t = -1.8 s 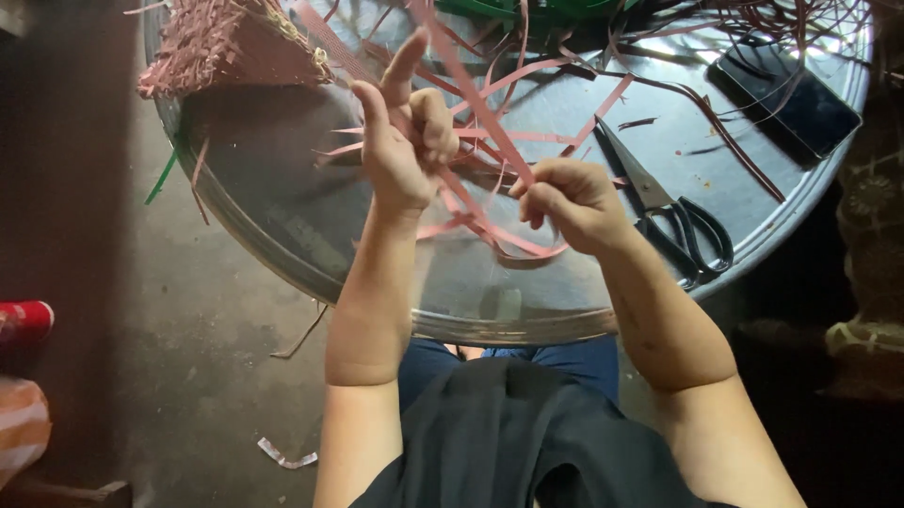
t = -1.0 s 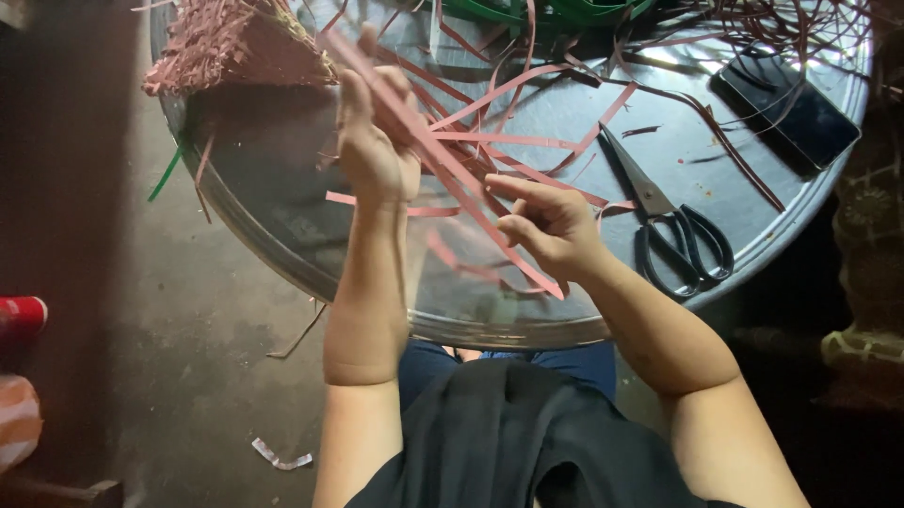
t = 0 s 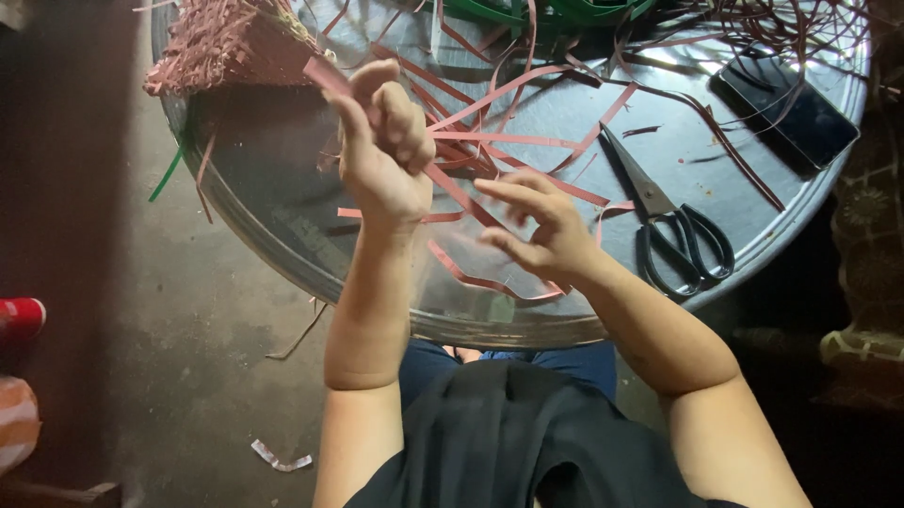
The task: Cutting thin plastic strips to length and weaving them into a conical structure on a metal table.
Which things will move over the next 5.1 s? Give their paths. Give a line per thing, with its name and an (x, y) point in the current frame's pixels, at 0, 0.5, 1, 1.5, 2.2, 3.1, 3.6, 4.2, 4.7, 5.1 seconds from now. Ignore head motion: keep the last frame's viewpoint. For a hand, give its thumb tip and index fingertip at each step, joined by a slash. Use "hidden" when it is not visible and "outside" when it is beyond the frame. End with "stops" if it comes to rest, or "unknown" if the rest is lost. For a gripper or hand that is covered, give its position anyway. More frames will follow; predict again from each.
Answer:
pair of pink plastic strips: (441, 178) (424, 162) (434, 148) (412, 166) (412, 175) (418, 169) (409, 160) (387, 145) (389, 144) (396, 161)
left hand: (336, 102)/(398, 69) (314, 126)/(350, 64) (340, 104)/(333, 63) (226, 104)/(231, 76) (176, 130)/(166, 111) (201, 131)/(196, 101) (194, 126)/(184, 106) (194, 158)/(201, 113) (187, 154)/(195, 105) (179, 129)/(177, 106)
right hand: (481, 240)/(476, 186) (493, 209)/(491, 194) (508, 198)/(501, 192) (523, 217)/(504, 191) (556, 212)/(558, 217) (580, 193)/(604, 207) (577, 179)/(578, 160) (574, 155)/(567, 149) (581, 150)/(578, 150) (569, 170)/(568, 159)

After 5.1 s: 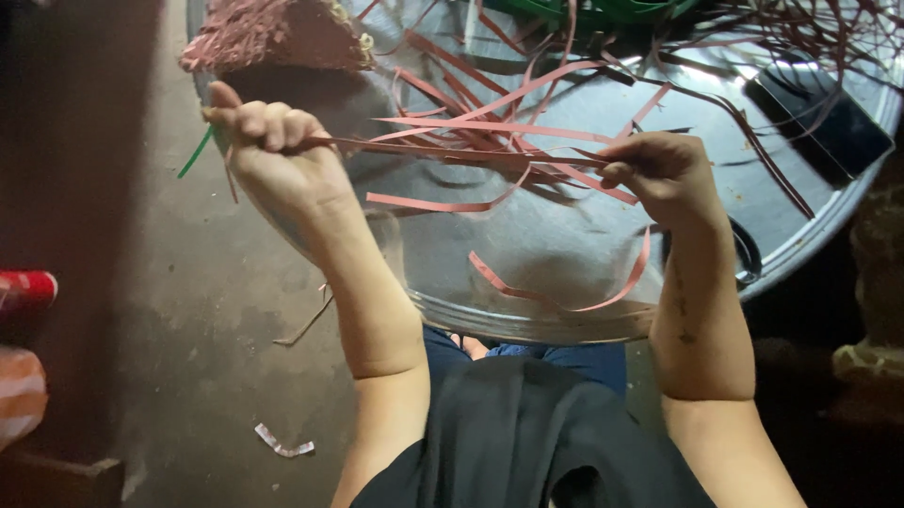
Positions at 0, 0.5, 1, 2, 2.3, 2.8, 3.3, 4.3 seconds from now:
black-handled scissors: (715, 226) (715, 226) (715, 226) (715, 226) (715, 226) (702, 220) (698, 217) (704, 286)
pair of pink plastic strips: (431, 151) (443, 139) (466, 77) (468, 176) (451, 153) (368, 263) (521, 392) (539, 275)
left hand: (220, 107)/(219, 85) (228, 116)/(222, 92) (431, 108)/(480, 84) (570, 177)/(585, 166) (528, 146)/(518, 137) (197, 162)/(193, 180) (721, 320)/(693, 339) (580, 157)/(600, 132)
right hand: (603, 169)/(603, 157) (615, 129)/(609, 138) (681, 110)/(677, 118) (605, 171)/(592, 178) (722, 150)/(735, 140) (721, 258)/(727, 233) (705, 264)/(710, 225) (701, 323)/(669, 306)

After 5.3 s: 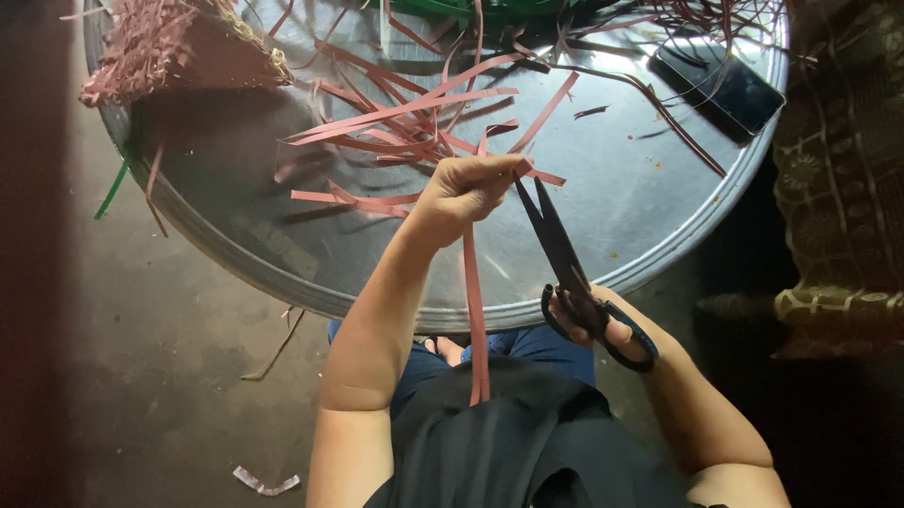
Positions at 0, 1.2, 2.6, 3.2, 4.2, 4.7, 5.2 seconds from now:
black-handled scissors: (573, 279) (580, 280) (638, 194) (628, 198) (634, 192) stops
pair of pink plastic strips: (472, 275) (472, 289) (308, 173) (496, 136) (472, 113) (480, 96) (480, 96)
left hand: (507, 175)/(525, 150) (536, 220)/(556, 203) (249, 392)/(255, 294) (532, 214)/(528, 207) (472, 160)/(475, 113) outside outside
right hand: (623, 334)/(555, 316) (575, 298)/(537, 298) (634, 230)/(658, 205) (624, 225)/(659, 197) (439, 180)/(455, 96) (456, 206)/(450, 141) (454, 211)/(450, 141)

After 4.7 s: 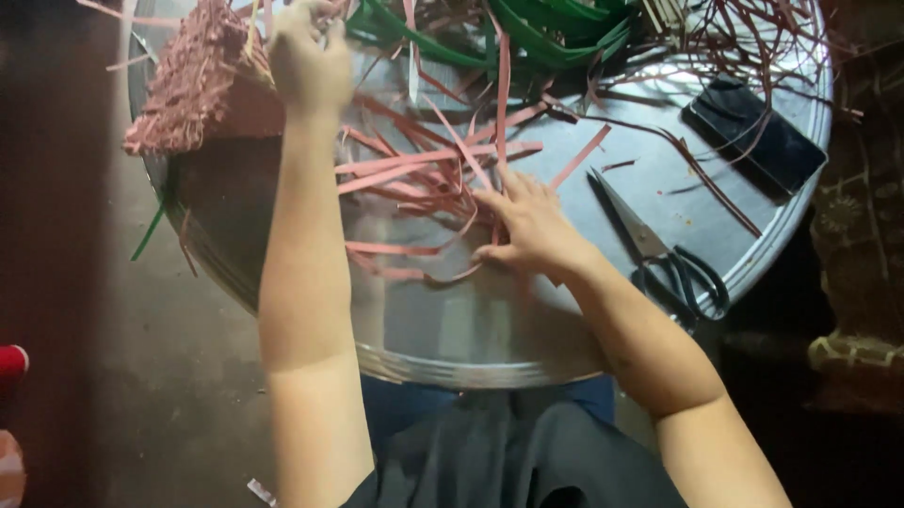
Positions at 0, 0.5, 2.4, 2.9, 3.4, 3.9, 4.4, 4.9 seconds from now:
long pink plastic strip: hidden outside hidden (455, 129) (482, 198) (503, 253) (546, 214) (526, 221)
left hand: (333, 24)/(333, 18) outside unknown
right hand: (478, 259)/(475, 193) (476, 264)/(474, 193) (479, 250)/(477, 181) (529, 180)/(520, 166) (521, 206)/(510, 204) (477, 257)/(474, 255) (503, 207)/(507, 207) (499, 206)/(497, 207)

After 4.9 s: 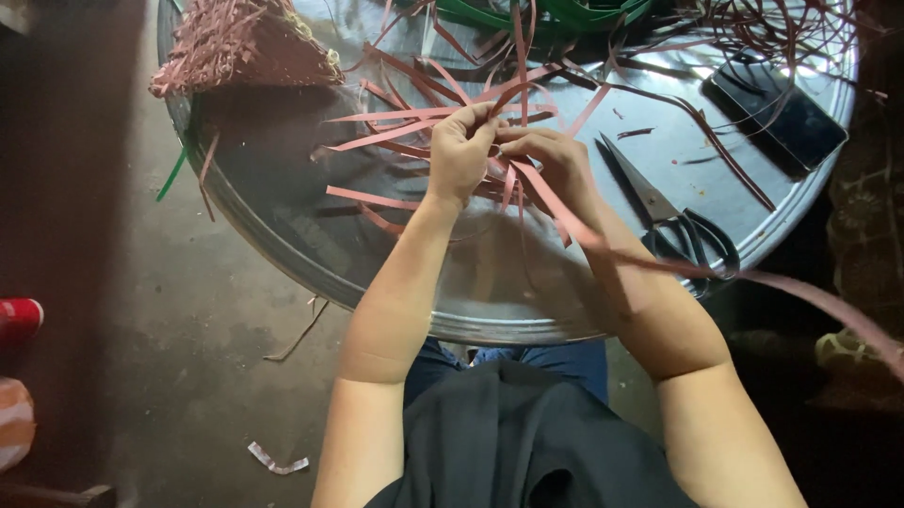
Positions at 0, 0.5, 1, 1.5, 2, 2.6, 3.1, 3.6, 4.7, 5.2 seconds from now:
long pink plastic strip: (528, 172) (525, 169) (484, 151) (456, 159) (442, 150) (429, 170) (437, 162) (421, 163) (454, 193) (523, 252)
left hand: (498, 118)/(508, 108) (476, 94)/(480, 112) (446, 84)/(453, 104) (392, 69)/(401, 77) (361, 59)/(382, 63) (339, 76)/(347, 78) (341, 76)/(358, 76) (276, 83)/(317, 78) (366, 78)/(405, 73) (556, 153)/(588, 162)
right hand: (502, 152)/(500, 154) (486, 158)/(489, 159) (488, 157)/(477, 165) (474, 183)/(467, 195) (486, 189)/(500, 222) (484, 225)/(495, 236) (505, 192)/(485, 213) (483, 200)/(489, 217) (543, 235)/(516, 213) (594, 131)/(586, 124)

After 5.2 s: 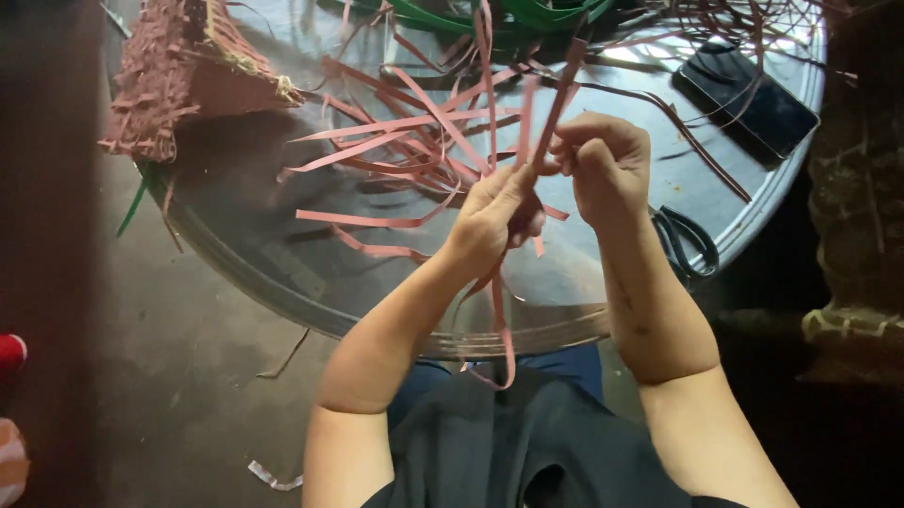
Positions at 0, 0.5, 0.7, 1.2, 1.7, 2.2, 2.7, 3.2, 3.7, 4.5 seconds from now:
long pink plastic strip: (500, 268) (501, 251) (501, 250) (537, 200) (609, 177) (632, 123) (624, 125) (586, 52) (402, 172) (260, 105)
left hand: (525, 167)/(558, 174) (532, 166)/(547, 163) (532, 166)/(542, 168) (550, 182)/(564, 198) (564, 226)/(577, 236) (502, 201)/(514, 142) (493, 191)/(496, 143) (517, 187)/(452, 94) (498, 154)/(495, 114) (330, 130)/(357, 126)
right hand: (563, 140)/(554, 133) (544, 134)/(544, 111) (542, 141)/(535, 126) (580, 115)/(576, 119) (738, 78)/(718, 80) (793, 83)/(792, 72) (796, 82)/(790, 70) (756, 82)/(750, 73) (587, 113)/(575, 125) (498, 210)/(469, 197)

